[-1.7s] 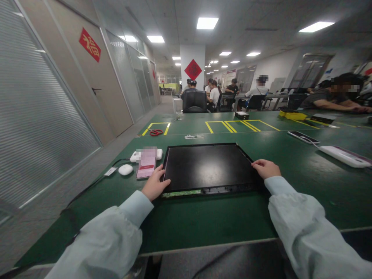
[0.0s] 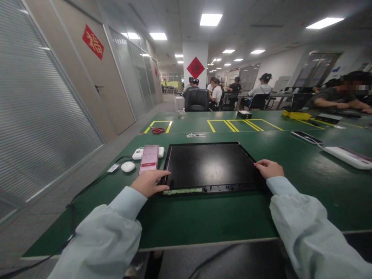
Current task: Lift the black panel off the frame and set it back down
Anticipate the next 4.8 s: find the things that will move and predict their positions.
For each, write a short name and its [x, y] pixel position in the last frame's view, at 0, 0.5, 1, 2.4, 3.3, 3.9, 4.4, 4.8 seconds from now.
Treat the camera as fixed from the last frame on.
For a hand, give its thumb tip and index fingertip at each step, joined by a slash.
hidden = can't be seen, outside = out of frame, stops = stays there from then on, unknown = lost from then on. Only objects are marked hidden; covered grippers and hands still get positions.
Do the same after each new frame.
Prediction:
left hand: [169, 188]/[171, 176] [164, 174]/[168, 171] [167, 177]/[170, 169] [167, 170]/[163, 162] [169, 167]/[163, 158] [171, 167]/[175, 163] [175, 173]/[177, 165] unknown
right hand: [256, 165]/[256, 167] [258, 165]/[256, 165] [256, 167]/[253, 165] [257, 167]/[253, 164] [257, 167]/[253, 164] [263, 170]/[254, 164] [264, 171]/[254, 164] [261, 168]/[254, 163]

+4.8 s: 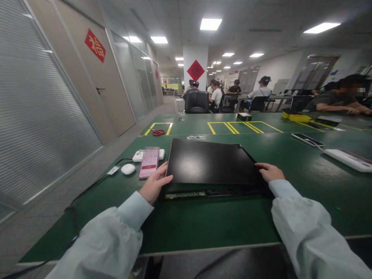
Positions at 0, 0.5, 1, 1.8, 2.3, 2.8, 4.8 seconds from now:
flat black panel: [211, 162] [212, 156] [210, 151] [255, 146] [280, 152] [279, 152] [275, 151]
right hand: [261, 171]/[255, 165] [259, 163]/[259, 163] [266, 163]/[258, 159] [269, 160]/[273, 153] [277, 161]/[290, 156] [276, 161]/[286, 163] [266, 161]/[281, 162]

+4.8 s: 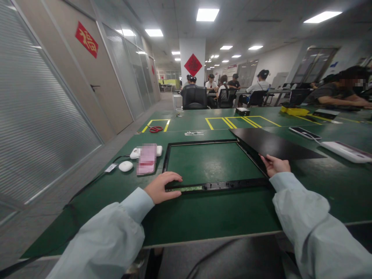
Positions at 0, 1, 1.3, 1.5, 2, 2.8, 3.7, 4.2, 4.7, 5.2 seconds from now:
flat black panel: [272, 144] [214, 143] [213, 146] [216, 141] [204, 151] [198, 161] [205, 159] stops
left hand: [179, 193]/[182, 182] [148, 157]/[156, 152] [138, 158]/[143, 154] [140, 157]/[142, 155] [150, 159]/[156, 154] [158, 163]/[158, 156] [164, 169]/[166, 153] [167, 168]/[168, 155] [169, 166]/[169, 155] [170, 166]/[171, 155]
right hand: [263, 154]/[278, 155] [258, 160]/[254, 150] [258, 161]/[254, 151] [261, 160]/[257, 150] [266, 160]/[257, 151] [256, 159]/[255, 153] [259, 160]/[258, 155] [260, 160]/[259, 155] [257, 160]/[256, 158] [256, 162]/[255, 160]

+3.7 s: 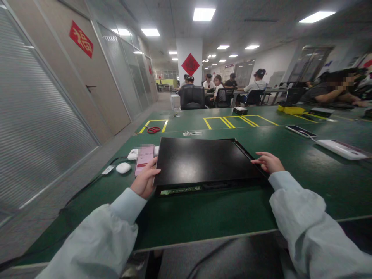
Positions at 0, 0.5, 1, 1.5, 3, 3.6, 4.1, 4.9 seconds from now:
right hand: [257, 159]/[256, 154] [258, 159]/[257, 154] [255, 159]/[254, 157] [254, 161]/[253, 160] stops

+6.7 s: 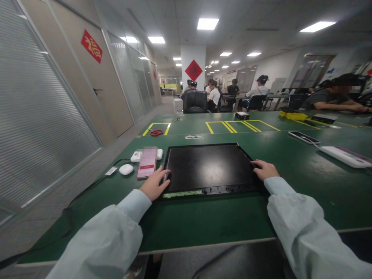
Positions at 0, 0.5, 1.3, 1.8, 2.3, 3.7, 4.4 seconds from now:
flat black panel: [208, 165] [207, 165] [207, 165] [207, 163] [207, 162] [208, 160] [210, 156]
left hand: [169, 180]/[170, 172] [164, 179]/[170, 171] [166, 175]/[164, 165] [164, 174]/[161, 163] [167, 171]/[161, 160] [171, 173]/[171, 160] [169, 174]/[169, 158]

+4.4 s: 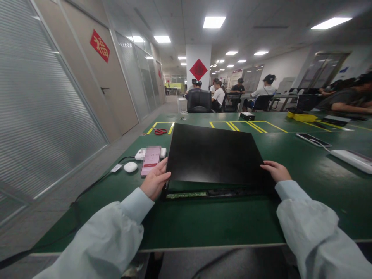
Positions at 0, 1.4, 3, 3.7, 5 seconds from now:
flat black panel: [214, 156] hidden [281, 151] hidden [205, 158]
left hand: [173, 173]/[173, 157] [179, 210]/[188, 181] [182, 202]/[187, 184] [180, 179]/[181, 169] [160, 165]/[163, 153]

